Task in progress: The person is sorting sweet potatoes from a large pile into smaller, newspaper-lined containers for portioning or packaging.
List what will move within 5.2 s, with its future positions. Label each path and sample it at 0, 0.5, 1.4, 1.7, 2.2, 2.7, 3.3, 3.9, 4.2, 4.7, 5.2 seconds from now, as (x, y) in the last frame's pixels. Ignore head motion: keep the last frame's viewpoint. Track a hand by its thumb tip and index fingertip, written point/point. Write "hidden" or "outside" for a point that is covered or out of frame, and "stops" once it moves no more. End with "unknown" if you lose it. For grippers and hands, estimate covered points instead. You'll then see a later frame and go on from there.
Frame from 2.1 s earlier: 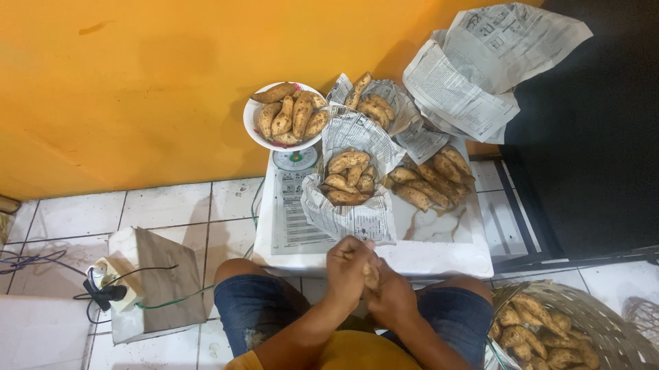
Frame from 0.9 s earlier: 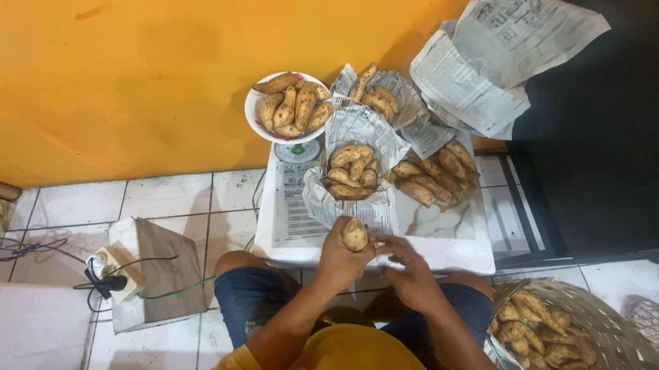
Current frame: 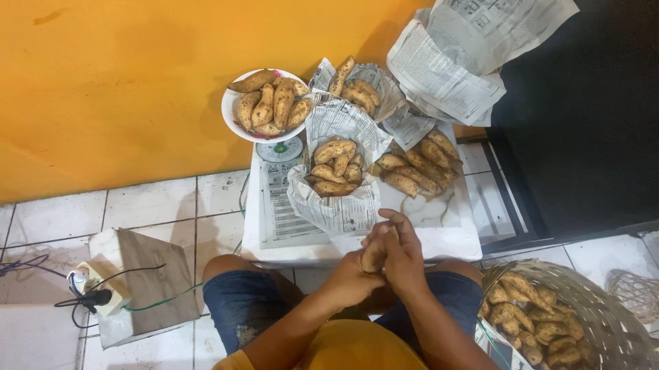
long tan sweet potato: (374, 254) (382, 263) (381, 261) (373, 245) (372, 230) (374, 248) (381, 244) (410, 262) (410, 263) (396, 282) (397, 274)
left hand: (385, 281)/(386, 275) (396, 286)/(392, 277) (398, 283)/(399, 252) (383, 254)/(384, 236) (367, 223)/(375, 215) (360, 214)/(368, 219) (356, 214)/(370, 222) (391, 253)/(395, 252) (396, 254)/(403, 259) (404, 289)/(401, 300) (406, 294)/(403, 277)
right hand: (385, 228)/(379, 215) (388, 222)/(390, 244) (391, 229)/(383, 245) (386, 240)/(385, 211) (379, 257)/(385, 223) (381, 260)/(380, 261) (385, 260)/(392, 243) (426, 245)/(440, 237) (441, 227)/(424, 240) (429, 240)/(427, 266) (416, 238)/(411, 267)

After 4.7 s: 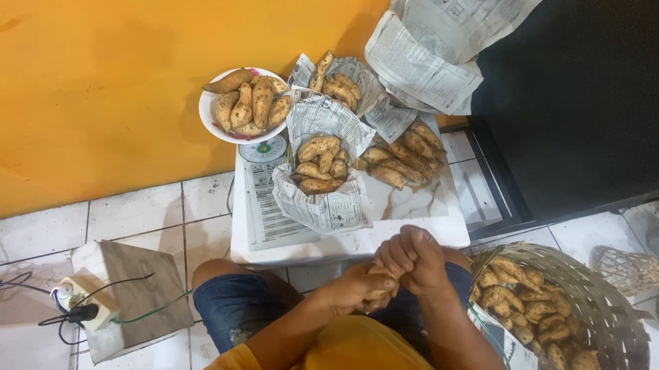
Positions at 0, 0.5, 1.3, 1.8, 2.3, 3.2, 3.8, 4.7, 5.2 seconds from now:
long tan sweet potato: (385, 275) (386, 268) (346, 225) (362, 242) (360, 243) (347, 242) (382, 274) (386, 273) (383, 265)
left hand: (394, 282)/(391, 293) (396, 287)/(393, 270) (354, 231)/(360, 219) (366, 236)/(367, 232) (357, 230)/(360, 229) (372, 241)/(366, 246) (398, 292)/(390, 294) (398, 300)/(397, 287) (390, 284)/(384, 276)
right hand: (414, 232)/(414, 258) (402, 231)/(399, 260) (366, 247)/(367, 231) (367, 268)/(366, 256) (372, 262)/(370, 257) (369, 261)/(373, 289) (396, 227)/(379, 249) (404, 219)/(396, 250) (390, 218)/(396, 239)

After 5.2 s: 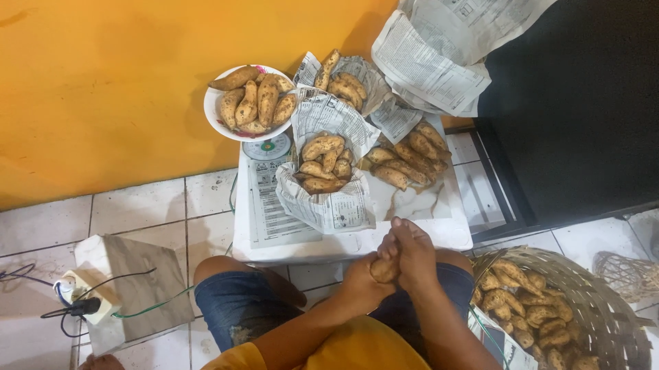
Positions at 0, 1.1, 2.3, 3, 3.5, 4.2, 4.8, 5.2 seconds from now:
long tan sweet potato: (385, 267) (389, 281) (384, 268) (384, 269) (388, 267) (357, 229) (360, 251) (355, 243)
left hand: (392, 286)/(386, 278) (401, 310)/(396, 305) (396, 289)/(391, 288) (400, 291)/(390, 286) (402, 289)/(395, 290) (366, 223)/(363, 218) (358, 214)/(359, 235) (339, 203)/(338, 222)
right hand: (393, 220)/(398, 241) (406, 235)/(406, 259) (395, 224)/(393, 251) (393, 224)/(393, 249) (397, 222)/(393, 241) (371, 256)/(378, 225) (383, 246)/(356, 250) (377, 248)/(359, 243)

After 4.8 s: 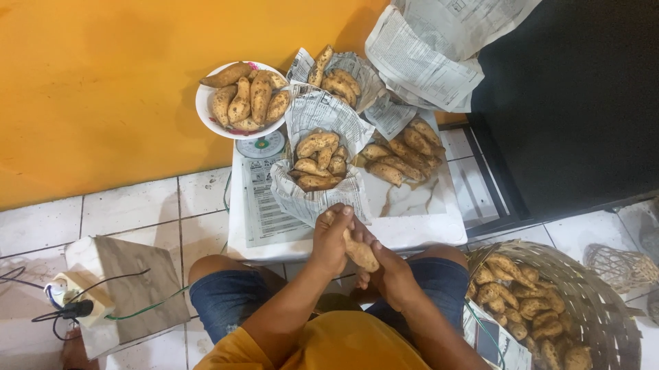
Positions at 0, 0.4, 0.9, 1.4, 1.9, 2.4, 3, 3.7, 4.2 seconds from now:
long tan sweet potato: (354, 246) (349, 238) (358, 256) (302, 244) (237, 165) (228, 79) (231, 76) (227, 82) (227, 82)
left hand: (351, 209)/(352, 230) (332, 198)/(331, 218) (363, 263)/(360, 251) (313, 256)/(306, 235) (247, 173)/(222, 161) (235, 90)/(218, 69) (243, 81)/(222, 67) (272, 187)/(276, 191) (347, 288)/(350, 292)
right hand: (377, 240)/(350, 245) (371, 242)/(353, 238) (374, 242)/(377, 272) (357, 238)/(360, 253) (360, 233)/(359, 241) (361, 229)/(361, 242) (359, 221)/(361, 243) (366, 231)/(362, 241) (359, 226)/(359, 237)

